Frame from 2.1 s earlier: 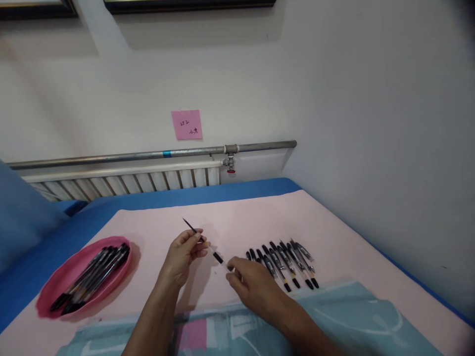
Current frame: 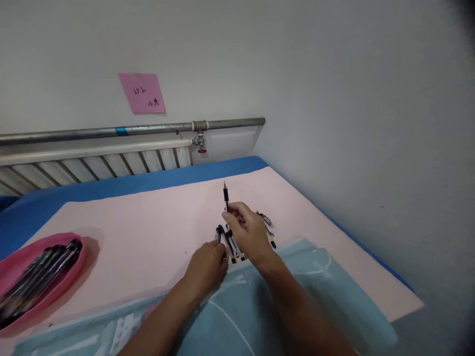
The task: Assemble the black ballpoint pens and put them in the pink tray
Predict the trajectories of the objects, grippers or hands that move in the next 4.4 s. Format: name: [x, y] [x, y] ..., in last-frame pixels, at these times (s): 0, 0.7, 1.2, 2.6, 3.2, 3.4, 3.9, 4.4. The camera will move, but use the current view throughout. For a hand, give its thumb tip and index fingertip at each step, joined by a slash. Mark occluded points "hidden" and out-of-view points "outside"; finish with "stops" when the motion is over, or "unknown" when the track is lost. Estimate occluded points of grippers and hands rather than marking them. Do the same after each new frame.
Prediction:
black pen barrel: [228, 210] [195, 241] [197, 241] [193, 242] [193, 242] [193, 243] [194, 251] [192, 260]
left hand: [226, 256]/[226, 261] [173, 218]/[174, 212] [175, 219]/[178, 213] [185, 220]/[184, 223] [182, 216]/[190, 216] [186, 220]/[185, 226] [186, 221]/[184, 228] [183, 220]/[184, 224]
right hand: [226, 213]/[224, 211] [195, 246]/[192, 247] [196, 246]/[191, 246] [194, 246]/[193, 253] [195, 244]/[194, 252] [194, 246]/[194, 253] [194, 245]/[194, 253] [188, 249]/[191, 257]

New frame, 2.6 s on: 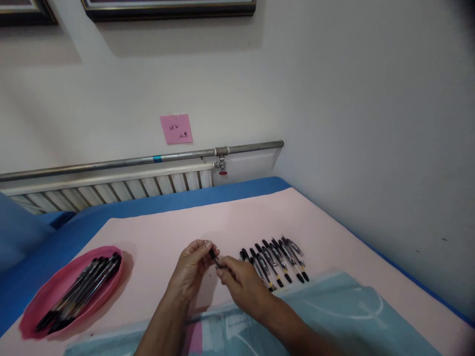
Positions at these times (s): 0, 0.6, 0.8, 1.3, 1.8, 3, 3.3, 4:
black pen barrel: [220, 265] [220, 265] [220, 266] [222, 275] [220, 284] [208, 269] [217, 270] [218, 271]
clear and black pen cap: [244, 256] [244, 256] [244, 256] [244, 256] [244, 256] [235, 253] [246, 235] [236, 245]
left hand: [212, 242]/[211, 245] [210, 238]/[216, 238] [214, 242]/[212, 248] [214, 243]/[212, 250] [211, 242]/[211, 246] [217, 249]/[223, 251] [228, 257]/[234, 257] [229, 265]/[230, 269]
right hand: [220, 269]/[220, 277] [222, 267]/[221, 276] [221, 269]/[221, 278] [221, 269]/[221, 277] [216, 273]/[219, 281] [238, 258]/[233, 251] [245, 236]/[248, 233] [234, 250]/[233, 247]

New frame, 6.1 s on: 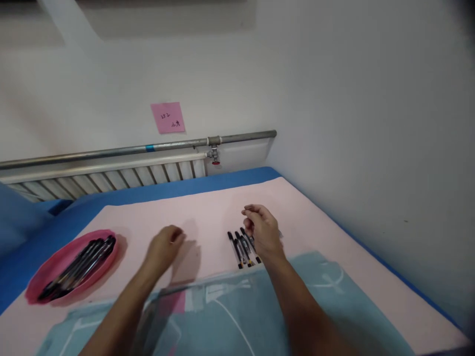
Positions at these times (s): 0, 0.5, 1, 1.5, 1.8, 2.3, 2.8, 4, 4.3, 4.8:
black pen barrel: [235, 249] [235, 249] [213, 241] [209, 223] [209, 224] [213, 228] [212, 233] [207, 232] stops
thin black ink refill: hidden hidden [235, 256] [228, 234] [237, 210] [238, 211] [236, 213] hidden hidden hidden
left hand: [182, 233]/[182, 234] [238, 255]/[227, 249] [211, 248]/[210, 248] [210, 233]/[211, 231] [212, 225]/[216, 224] [216, 231]/[222, 229] [216, 236]/[222, 239] [214, 232]/[217, 237] stops
right hand: [247, 212]/[247, 208] [251, 211]/[250, 208] [231, 235]/[228, 233] [229, 222]/[227, 215] [250, 201]/[253, 200] [250, 202]/[253, 201] [247, 202]/[248, 200] [251, 252]/[243, 257] [249, 257]/[242, 258] [238, 260]/[234, 260]

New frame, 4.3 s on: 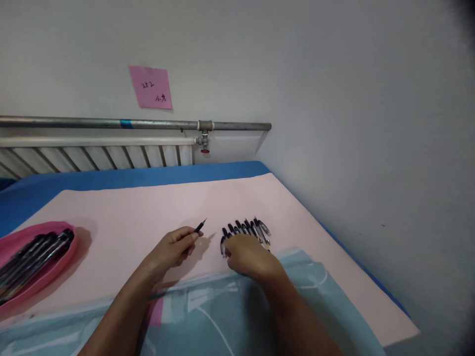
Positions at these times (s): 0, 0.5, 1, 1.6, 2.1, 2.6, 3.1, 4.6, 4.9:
black pen barrel: [192, 234] [192, 234] [193, 236] [200, 238] [197, 243] [196, 244] [194, 246] [194, 244] [197, 242]
right hand: [238, 258]/[229, 258] [225, 260]/[219, 260] [219, 249]/[213, 248] [214, 219]/[213, 218] [212, 221]/[213, 214] [208, 223]/[208, 224] [206, 224]/[204, 227] [208, 222]/[203, 222] [208, 221]/[206, 225]

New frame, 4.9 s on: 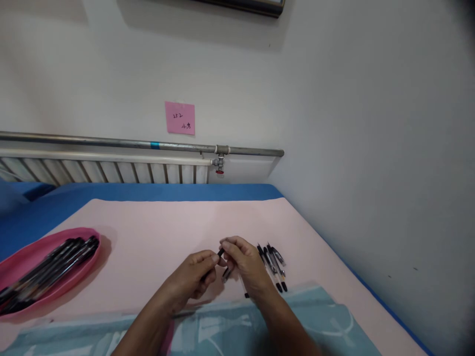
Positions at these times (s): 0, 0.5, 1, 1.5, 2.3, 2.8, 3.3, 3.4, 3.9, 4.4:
black pen barrel: [214, 263] [214, 262] [212, 261] [202, 254] [200, 256] [202, 261] [204, 262] [204, 262] [205, 261] [81, 243]
clear and black pen cap: [226, 273] [226, 273] [226, 273] [226, 273] [228, 243] [227, 248] [220, 252] [220, 252] [218, 252] [102, 226]
left hand: [219, 252]/[222, 264] [220, 252]/[223, 265] [219, 252]/[222, 264] [211, 250]/[212, 261] [208, 254]/[203, 268] [208, 262]/[206, 274] [211, 261]/[218, 258] [211, 261]/[218, 259] [213, 262]/[219, 262] [89, 240]/[98, 236]
right hand: [225, 243]/[222, 246] [225, 243]/[221, 245] [224, 243]/[221, 248] [232, 262]/[223, 264] [230, 246]/[221, 240] [226, 245]/[224, 241] [217, 249]/[220, 246] [217, 250]/[219, 248] [215, 250]/[216, 248] [216, 250]/[215, 246]

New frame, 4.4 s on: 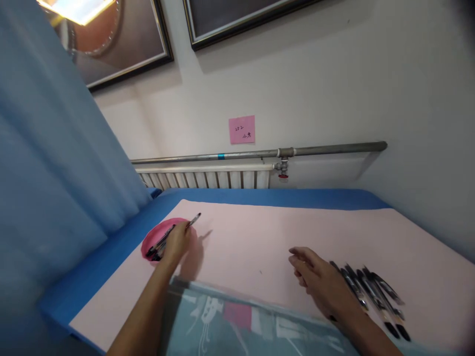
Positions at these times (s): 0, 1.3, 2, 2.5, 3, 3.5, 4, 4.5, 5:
black pen barrel: hidden [308, 277] [273, 265] [277, 261] [276, 256] [284, 262] [292, 268] stops
thin black ink refill: hidden hidden hidden [310, 271] [318, 261] [327, 249] [333, 251] [330, 250] [305, 258]
left hand: [189, 227]/[192, 226] [278, 259]/[281, 260] [285, 253]/[283, 263] [287, 255]/[284, 263] [281, 259]/[283, 264] [292, 261]/[297, 269] [299, 268]/[306, 275] [299, 265]/[304, 276] [297, 266]/[300, 276]
right hand: [291, 255]/[288, 253] [319, 286]/[310, 281] [318, 263]/[314, 267] [313, 268]/[310, 275] unknown

